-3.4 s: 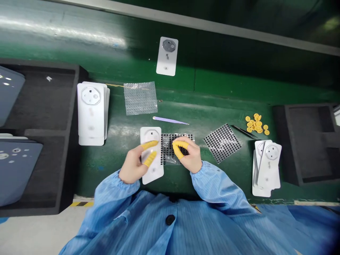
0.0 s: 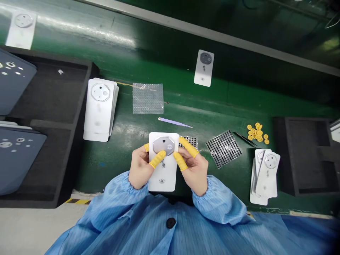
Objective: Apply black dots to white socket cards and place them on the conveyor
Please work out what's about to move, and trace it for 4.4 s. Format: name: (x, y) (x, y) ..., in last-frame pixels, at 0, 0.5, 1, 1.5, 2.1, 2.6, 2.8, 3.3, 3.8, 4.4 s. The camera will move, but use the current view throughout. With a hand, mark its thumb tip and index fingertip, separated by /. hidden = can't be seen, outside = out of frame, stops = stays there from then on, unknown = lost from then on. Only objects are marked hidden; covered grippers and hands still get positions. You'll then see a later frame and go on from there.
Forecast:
white phone back cover card: (163, 161) (155, 160) (126, 151) (162, 167) (159, 164) (162, 170) (166, 172) (167, 175) (168, 176) (164, 175)
clear sheet of black dot stickers: (187, 146) (187, 146) (180, 149) (179, 157) (174, 157) (177, 157) (177, 157) stops
left hand: (168, 154)/(164, 150) (160, 157)/(157, 149) (129, 140)/(107, 121) (172, 155)/(174, 152) (161, 156)/(168, 148) (164, 170)/(162, 144) (166, 174)/(169, 152) (169, 176)/(171, 167) (170, 169)/(170, 148) (168, 160)/(168, 160)
right hand: (175, 156)/(175, 146) (168, 153)/(170, 139) (172, 153)/(170, 147) (177, 159)/(174, 153) (177, 145)/(174, 144) (169, 163)/(157, 154) (172, 170)/(163, 159) (168, 178)/(161, 158) (188, 156)/(185, 136) (178, 155)/(179, 140)

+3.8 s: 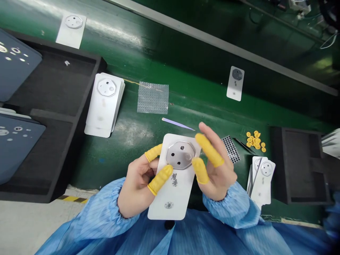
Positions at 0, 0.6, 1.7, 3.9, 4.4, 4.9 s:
white phone back cover card: (174, 176) (169, 175) (150, 147) (122, 173) (129, 196) (145, 246)
white phone back cover card: (235, 84) (235, 84) (235, 84) hidden hidden (238, 103)
purple tweezers: (177, 124) (177, 124) (178, 120) (188, 118) stops
left hand: (176, 169)/(176, 149) (174, 161)/(173, 160) (144, 146)/(145, 142) (134, 167)/(149, 130) unknown
right hand: (194, 158)/(196, 138) (182, 156)/(186, 142) (176, 123)/(171, 122) unknown

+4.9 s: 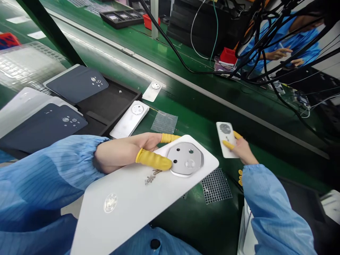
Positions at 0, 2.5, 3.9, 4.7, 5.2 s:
white phone back cover card: (146, 190) (257, 229) stops
white phone back cover card: (227, 140) (140, 161) (155, 187) (149, 188) (152, 191)
clear sheet of black dot stickers: (184, 196) (176, 184) (173, 186) (174, 183) (174, 183)
left hand: (177, 172)/(189, 155) (149, 155)/(147, 136) (156, 181)/(163, 179) (147, 187)/(149, 164) (149, 197)/(153, 188)
right hand: (221, 141)/(227, 133) (165, 182)/(167, 172) (165, 184)/(164, 177) (163, 186)/(159, 181) (157, 197)/(155, 186)

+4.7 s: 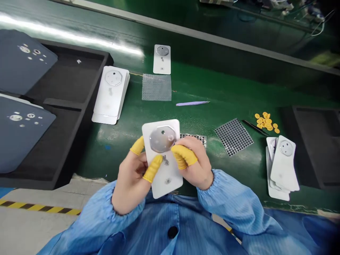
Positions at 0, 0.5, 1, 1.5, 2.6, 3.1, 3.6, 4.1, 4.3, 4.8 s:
white phone back cover card: (164, 158) (170, 161) (173, 164) (173, 168) (152, 163) (166, 169) (164, 168) (158, 161) (163, 167) (167, 173)
clear sheet of black dot stickers: (192, 143) (192, 143) (192, 143) (192, 143) (189, 150) (188, 154) (183, 155) (187, 150) (190, 146) (190, 146)
left hand: (161, 160)/(153, 133) (167, 170)/(169, 158) (169, 171)/(169, 151) (168, 175)/(164, 143) (160, 149)/(161, 142) (169, 158)/(177, 154) (165, 156)/(175, 151) (159, 152)/(154, 133) (162, 162)/(166, 143) (170, 167)/(168, 170)
right hand: (181, 153)/(173, 149) (178, 166)/(171, 155) (185, 169)/(176, 156) (182, 172)/(174, 160) (185, 157)/(181, 148) (181, 156)/(174, 150) (179, 146)/(175, 146) (177, 148)/(170, 143) (174, 162)/(164, 154) (177, 166)/(170, 157)

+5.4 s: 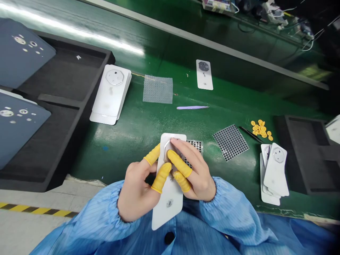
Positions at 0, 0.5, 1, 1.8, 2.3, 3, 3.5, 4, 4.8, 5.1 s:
white phone back cover card: (170, 179) (174, 169) (175, 167) (280, 167) (277, 168) stops
white phone back cover card: (205, 74) (205, 74) (205, 74) (211, 73) (198, 80) (169, 151) (172, 152) (144, 155) (181, 167) (179, 165)
clear sheet of black dot stickers: (192, 151) (192, 151) (192, 151) (192, 151) (205, 162) (187, 157) (188, 158) (186, 156) (205, 148) (205, 148)
left hand: (173, 173)/(168, 176) (176, 155)/(176, 147) (174, 166)/(173, 161) (217, 83)/(211, 68) (203, 96)/(202, 84) (180, 167)/(174, 162) (173, 165)/(180, 160) (145, 162)/(139, 135) (190, 185)/(173, 143) (187, 183)/(168, 141)
right hand: (177, 175)/(168, 157) (179, 162)/(198, 136) (187, 166)/(187, 145) (285, 172)/(288, 161) (200, 173)/(201, 156) (190, 172)/(187, 165) (182, 162)/(175, 156) (186, 158)/(181, 154) (189, 172)/(185, 161) (185, 173)/(182, 156)

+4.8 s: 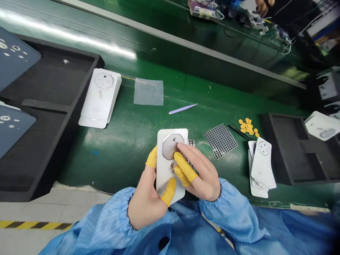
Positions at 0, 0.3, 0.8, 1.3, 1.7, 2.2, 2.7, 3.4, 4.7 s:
white phone back cover card: (172, 166) (171, 164) (176, 164) (172, 170) (169, 167) (166, 163) (128, 156) (159, 177) (150, 178)
clear sheet of black dot stickers: (190, 150) (190, 150) (190, 150) (190, 150) (190, 150) (190, 150) (177, 154) (179, 154) (181, 149)
left hand: (180, 183)/(163, 143) (177, 182)/(159, 142) (177, 171)/(172, 149) (174, 166)/(171, 166) (170, 163)/(169, 165) (168, 161)/(164, 158) (131, 143)/(114, 122) (166, 163)/(169, 158) (157, 167)/(158, 158)
right hand: (179, 170)/(174, 159) (175, 171)/(171, 155) (185, 162)/(198, 137) (176, 173)/(188, 149) (173, 169)/(180, 149) (170, 166)/(174, 144) (172, 161)/(169, 152) (173, 159)/(166, 152) (167, 172)/(149, 163)

